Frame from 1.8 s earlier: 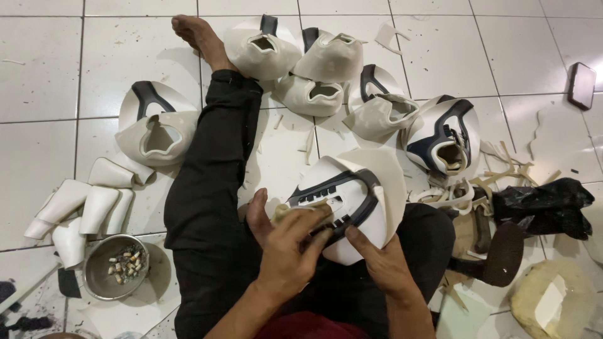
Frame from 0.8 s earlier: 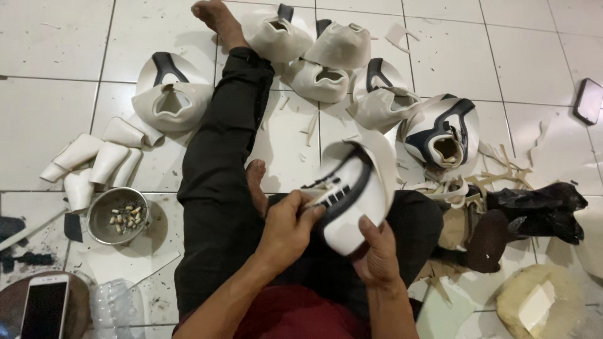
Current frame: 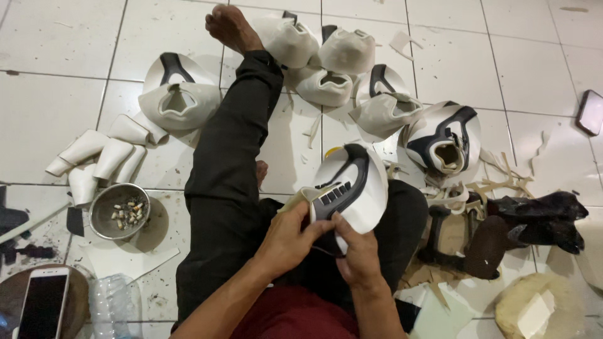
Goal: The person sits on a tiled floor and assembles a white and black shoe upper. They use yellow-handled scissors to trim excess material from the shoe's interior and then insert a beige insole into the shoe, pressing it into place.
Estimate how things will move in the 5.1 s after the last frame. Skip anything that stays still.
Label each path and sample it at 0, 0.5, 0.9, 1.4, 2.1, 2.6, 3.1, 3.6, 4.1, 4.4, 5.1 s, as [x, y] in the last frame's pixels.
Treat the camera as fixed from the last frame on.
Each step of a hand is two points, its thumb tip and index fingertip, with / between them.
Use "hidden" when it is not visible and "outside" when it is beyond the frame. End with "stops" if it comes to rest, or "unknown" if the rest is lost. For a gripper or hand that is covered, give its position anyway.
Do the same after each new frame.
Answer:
white and black shoe upper: [347, 196] [337, 198] [324, 183] [300, 187] [294, 190] [295, 196] [292, 204] [288, 189] [287, 184] [289, 185] [289, 191]
left hand: [330, 229]/[318, 230] [319, 226]/[314, 208] [269, 190]/[267, 183] [279, 186]/[290, 178] [293, 209]/[299, 192] [297, 221]/[304, 198] [306, 237]/[311, 211] [301, 212]/[301, 186] [306, 216]/[306, 198] [304, 220]/[307, 201] [296, 212]/[301, 193]
right hand: [337, 222]/[344, 201] [340, 216]/[338, 197] [360, 191]/[348, 175] [345, 211]/[333, 203] [325, 236]/[327, 232] [324, 225]/[324, 202] [327, 233]/[326, 218] [342, 212]/[346, 203] [312, 231]/[322, 217] [313, 235]/[320, 224] [318, 233]/[320, 233]

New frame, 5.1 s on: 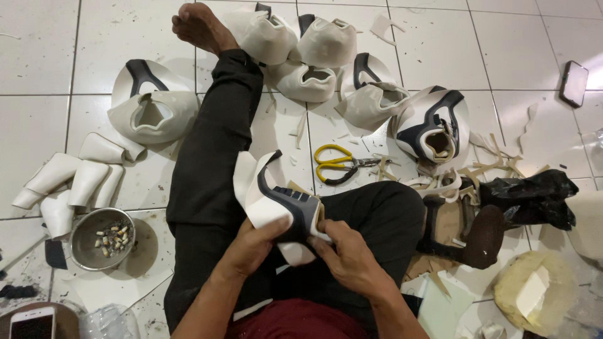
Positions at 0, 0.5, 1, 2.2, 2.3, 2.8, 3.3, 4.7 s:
white and black shoe upper: [280, 205] [280, 209] [279, 188] [283, 196] [284, 196] [296, 208] [301, 207] [294, 199]
left hand: [289, 227]/[292, 205] [293, 230]/[292, 209] [291, 225]/[291, 203] [285, 226]/[285, 202] [285, 226]/[286, 204] [289, 247]/[294, 222] [293, 250]/[294, 222] [295, 241]/[295, 226]
right hand: [314, 246]/[316, 245] [311, 250]/[321, 255] [307, 241]/[321, 229] [312, 249]/[318, 240] [320, 247]/[322, 223] [328, 242]/[316, 223] [321, 230]/[323, 234] [316, 238]/[318, 238]

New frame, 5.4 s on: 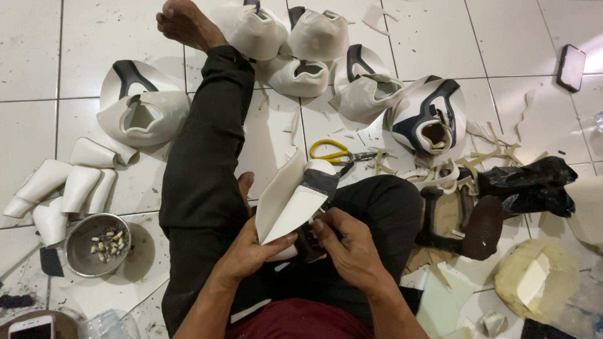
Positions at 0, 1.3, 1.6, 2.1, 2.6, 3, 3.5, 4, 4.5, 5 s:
white and black shoe upper: [294, 202] [310, 198] [291, 205] [278, 196] [282, 195] [286, 199] [283, 195] [287, 200] stops
left hand: [294, 241]/[296, 222] [277, 229]/[292, 220] [299, 234]/[293, 235] [282, 227]/[279, 205] [285, 229]/[283, 210] [284, 230]/[285, 212] [284, 225]/[286, 216] [290, 230]/[291, 223] [287, 227]/[289, 216] [285, 227]/[288, 212]
right hand: [318, 229]/[317, 238] [330, 219]/[329, 217] [323, 223]/[317, 231] [327, 231]/[318, 222] [326, 230]/[317, 222] [322, 235]/[314, 233] [312, 234]/[310, 228] [315, 233]/[316, 240] [337, 217]/[313, 229] [326, 224]/[314, 230]

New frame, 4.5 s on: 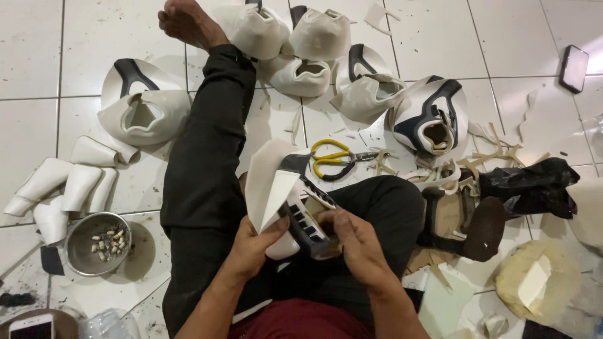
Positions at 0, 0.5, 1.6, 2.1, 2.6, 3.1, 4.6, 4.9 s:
left hand: [288, 226]/[289, 216] [286, 226]/[289, 212] [290, 239]/[292, 228] [289, 236]/[292, 221] [284, 234]/[285, 213] [287, 238]/[288, 216] stops
right hand: [338, 217]/[314, 228] [327, 223]/[315, 230] [319, 243]/[304, 228] [315, 237]/[316, 245] [318, 226]/[321, 234] [320, 224]/[320, 234] [309, 238]/[306, 234] [311, 235]/[314, 234]

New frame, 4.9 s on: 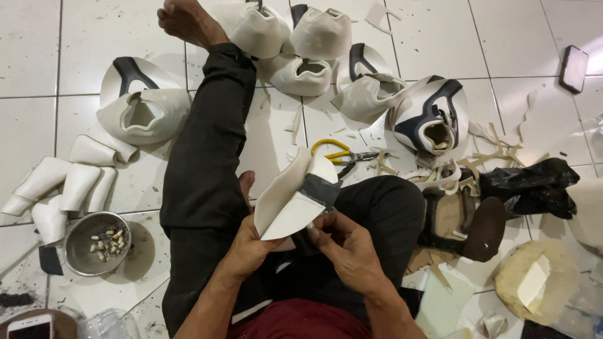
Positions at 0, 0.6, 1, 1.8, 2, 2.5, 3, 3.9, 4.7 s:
white and black shoe upper: [296, 200] [303, 199] [289, 198] [299, 199] [302, 201] [293, 201] [286, 195] [287, 196] [279, 204]
left hand: [289, 238]/[292, 218] [296, 240]/[292, 228] [292, 233]/[284, 224] [286, 224]/[292, 212] [287, 227]/[290, 222] [291, 247]/[297, 225] [287, 227]/[290, 219] [289, 229]/[291, 224] [286, 225]/[286, 204]
right hand: [313, 236]/[315, 235] [318, 231]/[320, 232] [328, 222]/[314, 226] [320, 226]/[318, 217] [323, 224]/[322, 213] [321, 222]/[319, 219] [320, 221]/[317, 234] [316, 231]/[317, 233] [323, 224]/[320, 243]

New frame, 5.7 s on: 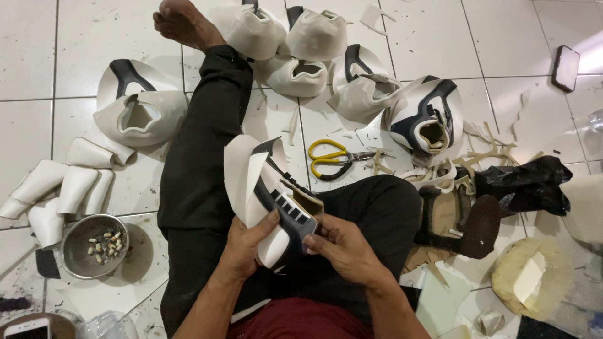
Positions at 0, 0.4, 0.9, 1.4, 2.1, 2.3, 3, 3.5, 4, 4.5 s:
white and black shoe upper: [271, 201] [271, 200] [288, 179] [270, 182] [248, 179] [249, 184] [264, 191] [265, 186] [270, 190] [267, 200]
left hand: [279, 219]/[277, 198] [274, 213]/[274, 202] [279, 213]/[268, 199] [260, 205]/[256, 195] [244, 200]/[243, 189] [246, 201]/[247, 191] [271, 213]/[267, 195] [279, 205]/[276, 193] [255, 192]/[260, 183] [259, 204]/[263, 194]
right hand: [306, 242]/[306, 242] [311, 229]/[314, 234] [309, 216]/[309, 214] [298, 209]/[297, 218] [286, 200]/[281, 210] [294, 196]/[282, 207] [297, 208]/[290, 203] [289, 222]/[292, 220] [297, 234]/[304, 230] [294, 238]/[299, 230]

